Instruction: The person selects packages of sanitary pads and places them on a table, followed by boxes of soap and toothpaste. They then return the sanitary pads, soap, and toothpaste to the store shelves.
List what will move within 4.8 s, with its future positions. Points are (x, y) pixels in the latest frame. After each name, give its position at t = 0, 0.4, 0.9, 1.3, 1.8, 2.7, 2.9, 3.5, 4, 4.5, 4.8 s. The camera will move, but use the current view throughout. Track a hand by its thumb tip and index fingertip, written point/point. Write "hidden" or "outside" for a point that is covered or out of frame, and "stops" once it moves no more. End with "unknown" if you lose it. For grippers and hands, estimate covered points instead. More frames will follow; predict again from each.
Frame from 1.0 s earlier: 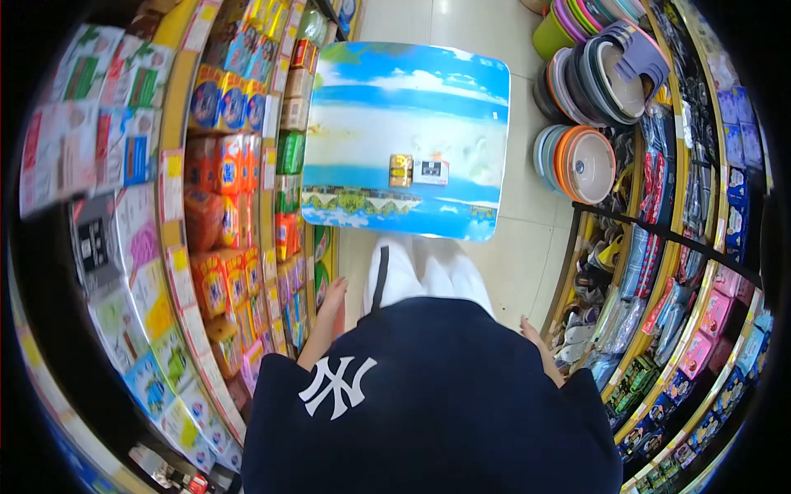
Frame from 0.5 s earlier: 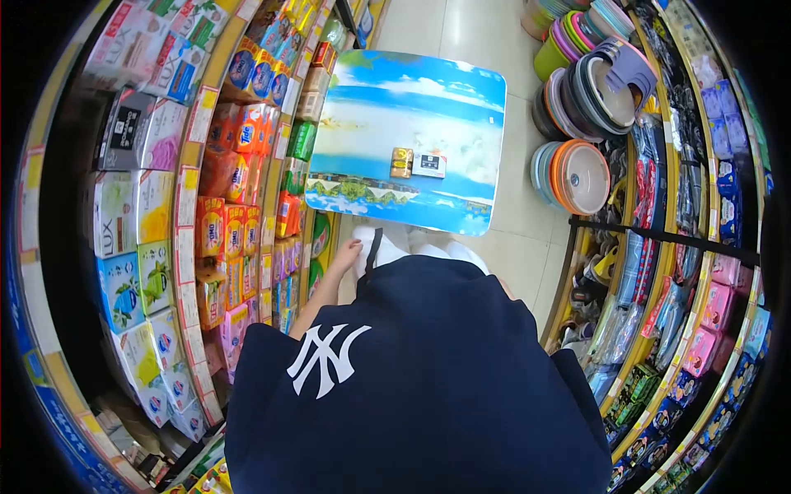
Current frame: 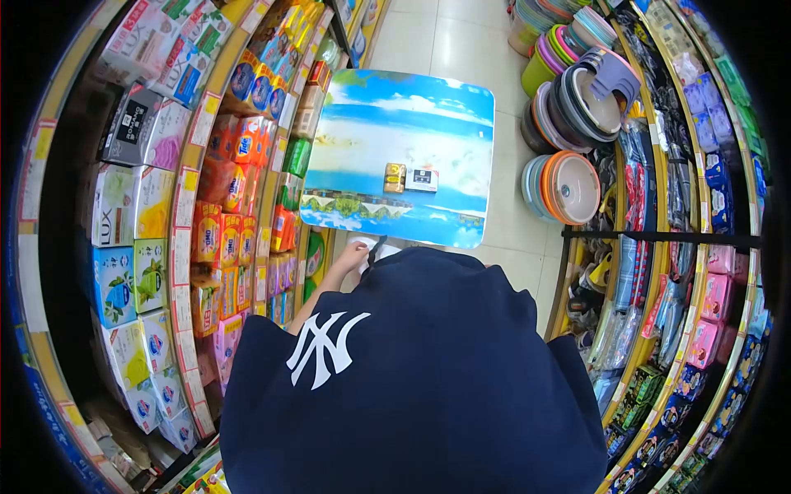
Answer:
gray and black soap box: (421, 179) (421, 179) (421, 179) (421, 179) (421, 179) (419, 182) (419, 183) (427, 158) outside hidden hidden
gold wrapped soap bar: (394, 178) (394, 178) (394, 178) (394, 178) (394, 178) (394, 178) (395, 176) (392, 189) (328, 211) (316, 161) (297, 86)
left hand: (367, 250)/(367, 247) (364, 252)/(363, 250) (363, 256)/(362, 254) (363, 256)/(362, 254) (354, 270)/(353, 268) (388, 188)/(380, 186) (391, 177)/(383, 175) (397, 188)/(388, 186) (333, 211)/(324, 210) (319, 159)/(311, 155) (298, 88)/(287, 84)
right hand: (483, 266)/(482, 267) (481, 266)/(481, 269) (478, 267)/(478, 268) (478, 268)/(477, 269) (469, 263)/(470, 264) (426, 168)/(442, 187) (428, 169)/(444, 187) (437, 152)/(445, 158) outside outside (266, 42)/(261, 28)

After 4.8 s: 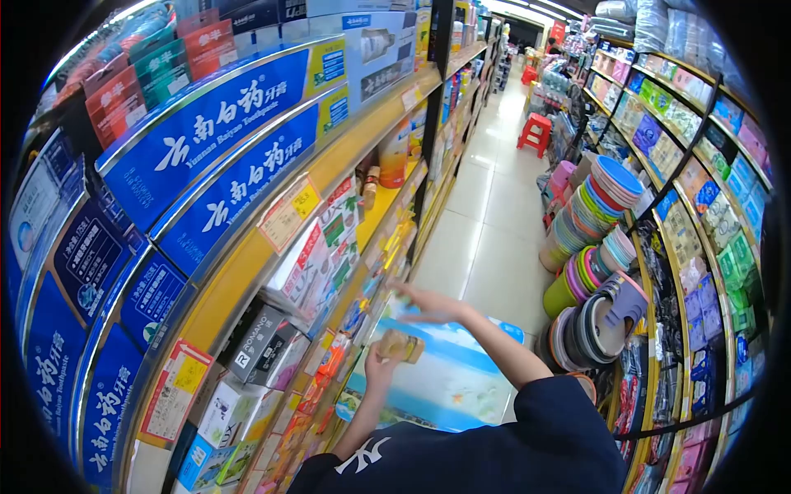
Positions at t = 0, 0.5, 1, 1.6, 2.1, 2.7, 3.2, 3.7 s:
gold wrapped soap bar: (400, 347) (412, 252) (384, 188) (382, 187) hidden hidden hidden hidden
left hand: (403, 353)/(392, 341) (403, 343)/(402, 330) (353, 395)/(353, 386) (356, 400)/(356, 392) (352, 411)/(353, 404) (344, 426)/(343, 419) (307, 493)/(304, 489) (244, 488)/(245, 488)
right hand: (400, 317)/(393, 291) (408, 260)/(414, 239) (382, 187)/(402, 178) (387, 185)/(386, 178) (381, 189)/(386, 180) (381, 180)/(383, 172) (473, 313)/(472, 312) (487, 448)/(489, 448)

